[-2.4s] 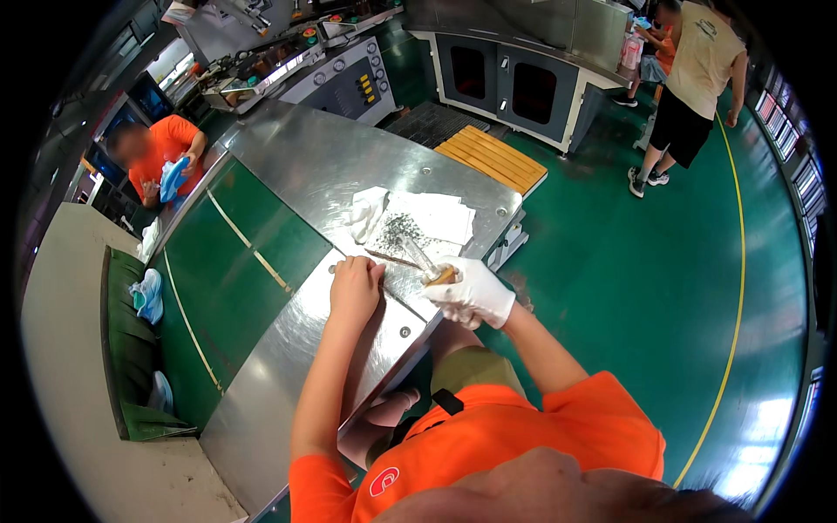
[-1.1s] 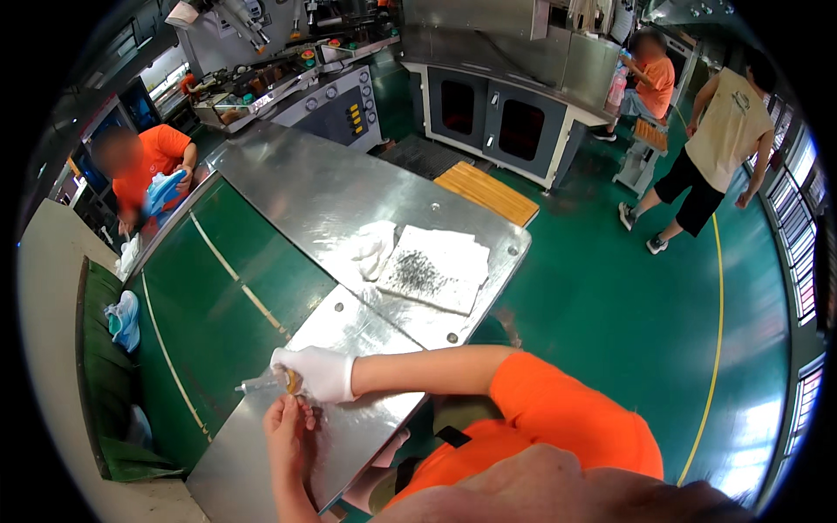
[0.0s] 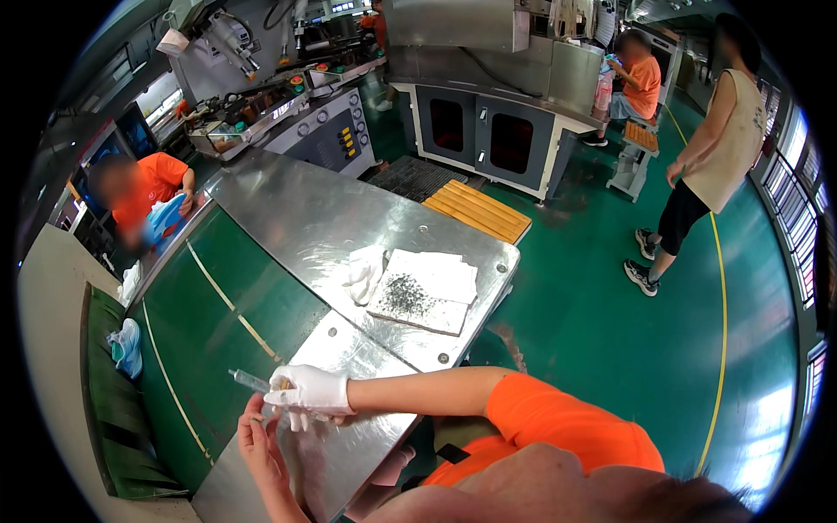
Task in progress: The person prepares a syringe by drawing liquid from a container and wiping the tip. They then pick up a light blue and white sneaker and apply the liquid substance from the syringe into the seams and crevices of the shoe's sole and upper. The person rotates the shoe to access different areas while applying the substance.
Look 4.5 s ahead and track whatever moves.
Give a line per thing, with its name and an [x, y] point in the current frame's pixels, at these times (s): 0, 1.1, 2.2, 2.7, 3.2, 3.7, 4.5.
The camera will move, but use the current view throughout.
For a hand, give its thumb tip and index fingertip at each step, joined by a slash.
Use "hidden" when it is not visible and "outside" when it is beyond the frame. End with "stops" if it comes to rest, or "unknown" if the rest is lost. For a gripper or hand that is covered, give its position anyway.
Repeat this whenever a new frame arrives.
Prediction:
clear syringe with orange finger grip: [269, 387] [293, 446] [281, 405] [283, 414] [281, 419] [284, 410] [280, 355]
left hand: [252, 420]/[261, 420] [279, 442]/[289, 447] [225, 426]/[237, 414] [218, 423]/[227, 410] [223, 420]/[233, 408] [222, 419]/[236, 404] [217, 425]/[228, 413]
right hand: [263, 401]/[274, 400] [272, 408]/[293, 405] [289, 417]/[272, 386] [298, 429]/[274, 402] [295, 429]/[274, 405] [297, 423]/[275, 398] [290, 379]/[279, 347]

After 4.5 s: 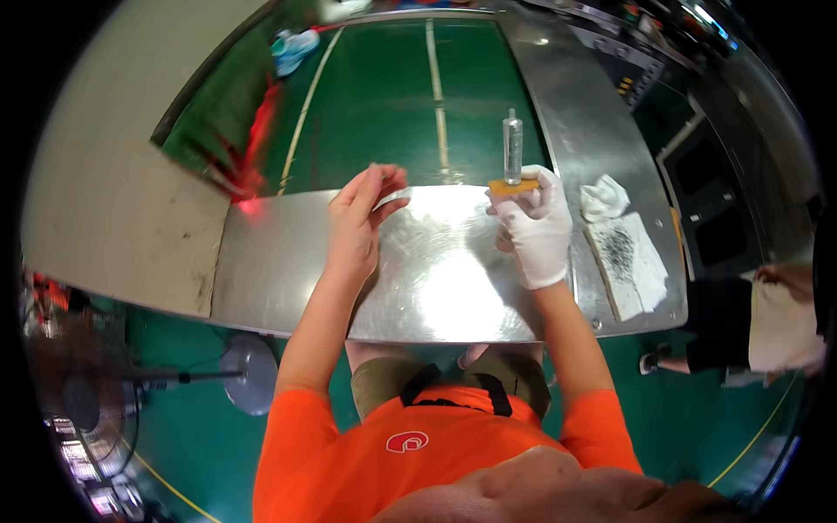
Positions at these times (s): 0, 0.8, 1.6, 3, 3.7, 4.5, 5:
clear syringe with orange finger grip: [513, 179] [536, 160] [557, 168] [560, 171] [560, 176] [560, 175] [453, 193]
left hand: [374, 165]/[394, 167] [379, 182]/[392, 177] [401, 182]/[415, 185] unknown
right hand: [497, 205]/[517, 173] [525, 186]/[545, 162] [539, 189]/[563, 163] [540, 187]/[562, 163] [539, 187]/[565, 166] [537, 192]/[558, 168] [451, 224]/[458, 201]

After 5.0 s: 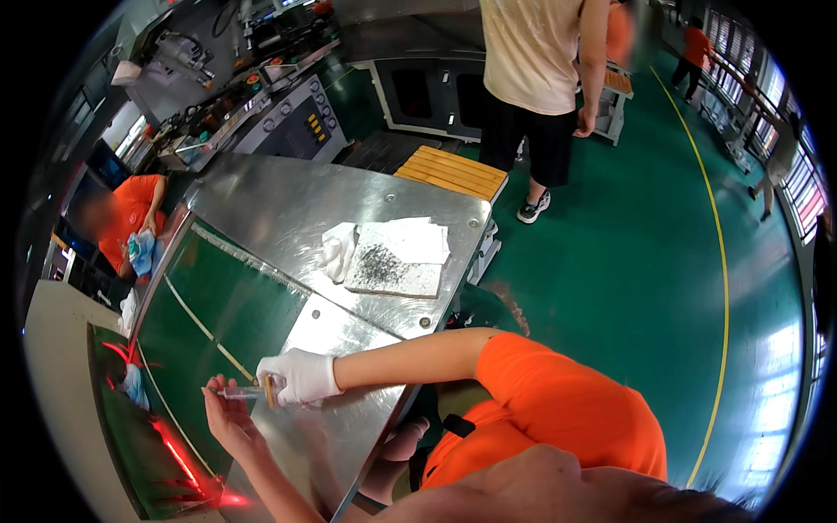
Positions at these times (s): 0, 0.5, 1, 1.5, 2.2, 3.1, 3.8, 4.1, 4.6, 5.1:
clear syringe with orange finger grip: [262, 391] [258, 388] [257, 392] [275, 424] [277, 390] [278, 400] [278, 390] [281, 391] [284, 406] [280, 404]
left hand: [202, 393]/[210, 378] [209, 408]/[219, 391] [263, 401]/[261, 397] [301, 403]/[294, 393] [282, 400]/[286, 399] [219, 402]/[231, 388] [227, 395]/[239, 383] [231, 395]/[239, 382] [227, 406]/[244, 395] [226, 404]/[242, 394]
right hand: [282, 405]/[270, 389] [279, 404]/[267, 389] [258, 379]/[267, 370] [288, 383]/[279, 386] [261, 356]/[277, 369] [294, 418]/[279, 400] [292, 394]/[273, 377] [298, 394]/[280, 383] [298, 418]/[288, 410] [287, 412]/[282, 404]

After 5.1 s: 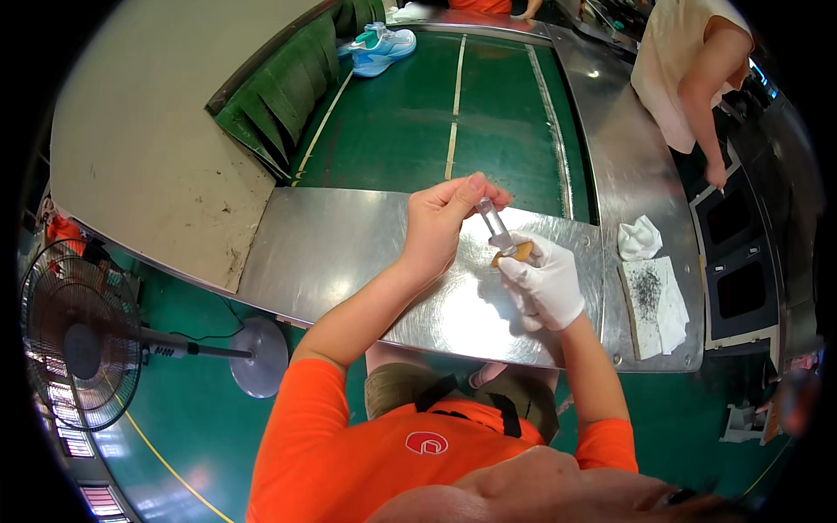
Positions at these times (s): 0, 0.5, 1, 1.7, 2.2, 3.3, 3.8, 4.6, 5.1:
clear syringe with orange finger grip: [506, 246] [512, 253] [510, 236] [460, 261] [437, 268] [674, 226] [660, 335] [699, 335] [720, 321]
green needle tip: hidden hidden [474, 153] [452, 160] [479, 148] [707, 99] [682, 300] hidden hidden
left hand: [477, 179]/[494, 194] [483, 184]/[505, 187] [491, 178]/[512, 172] [469, 178]/[504, 173] [463, 188]/[519, 171] [485, 179]/[501, 184] [483, 182]/[499, 188] [624, 230]/[636, 228] [640, 241]/[633, 242]
right hand: [500, 256]/[497, 242] [524, 251]/[498, 251] [555, 282]/[524, 198] [480, 352]/[483, 208] [480, 299]/[467, 227] [647, 243]/[640, 192] [606, 352]/[651, 299] [683, 351]/[673, 298] [713, 330]/[688, 284]

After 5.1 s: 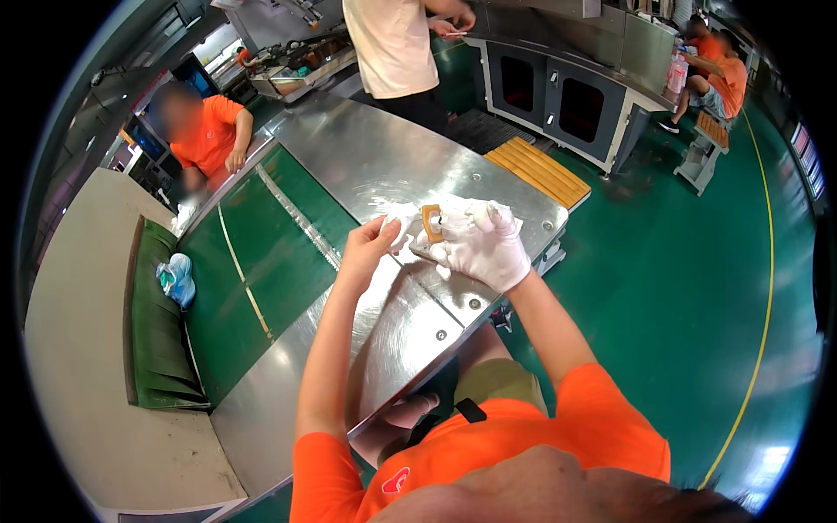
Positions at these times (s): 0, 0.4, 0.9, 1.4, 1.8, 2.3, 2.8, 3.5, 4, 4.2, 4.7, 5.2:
clear syringe with orange finger grip: [430, 224] [443, 225] [472, 241] [451, 262] [440, 275] [440, 275] [440, 275] [440, 275] [440, 275] [440, 275] [440, 275] [446, 262]
green needle tip: hidden hidden hidden [458, 215] [452, 219] [446, 223] [439, 227] [439, 227] [439, 227] [439, 227] [439, 227] [446, 226]
crumpled white cloth: [399, 225] [402, 242] [407, 224] [405, 226] [407, 234] [305, 271] [339, 288] [308, 293] [377, 200] [412, 202] [442, 189] [441, 193]
left hand: [398, 220]/[405, 222] [389, 232]/[398, 233] [407, 229]/[399, 216] [337, 261]/[330, 220] [320, 318]/[290, 258] [332, 336]/[281, 270] [346, 346]/[290, 273] [309, 353]/[310, 275] [342, 350]/[335, 274] [374, 330]/[371, 273] [434, 213]/[437, 202] [392, 258]/[395, 241]
right hand: [497, 203]/[444, 206] [521, 197]/[464, 209] [520, 265]/[472, 225] [448, 330]/[449, 248] [415, 251]/[419, 216] [339, 264]/[324, 264] [349, 289]/[344, 291] [331, 290]/[318, 282] [381, 205]/[377, 203] [424, 196]/[413, 180] [462, 185]/[442, 157] [438, 292]/[443, 261]

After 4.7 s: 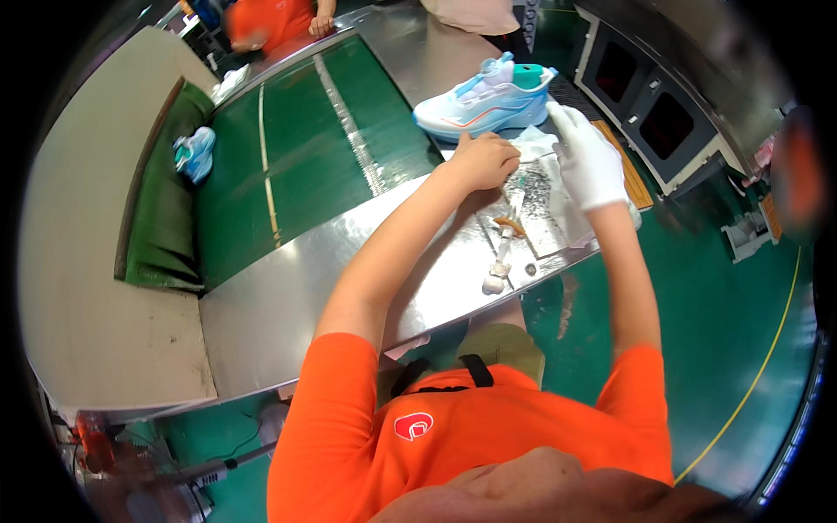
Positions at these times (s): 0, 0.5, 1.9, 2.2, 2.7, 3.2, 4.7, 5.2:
clear syringe with orange finger grip: [507, 233] [512, 219] [503, 248] [537, 241] [555, 266] [557, 258] [323, 280] [322, 282]
green needle tip: [522, 182] [521, 182] [493, 190] [546, 196] [556, 218] [552, 214] [310, 302] [315, 304]
light blue and white sneaker: [487, 102] [487, 102] [487, 102] [487, 102] [404, 167] [417, 264] [317, 317] [317, 319]
left hand: [514, 164]/[519, 154] [460, 193]/[469, 176] [476, 202]/[479, 209] [457, 118]/[436, 79] [405, 187]/[367, 168] [432, 316]/[426, 291] [343, 367]/[342, 355] [340, 364]/[342, 355]
right hand: [560, 151]/[552, 115] [491, 246]/[507, 216] [478, 339]/[499, 229] [493, 312]/[545, 225] [521, 333]/[550, 254] [530, 328]/[552, 250] [352, 235]/[337, 273] [348, 245]/[335, 278]

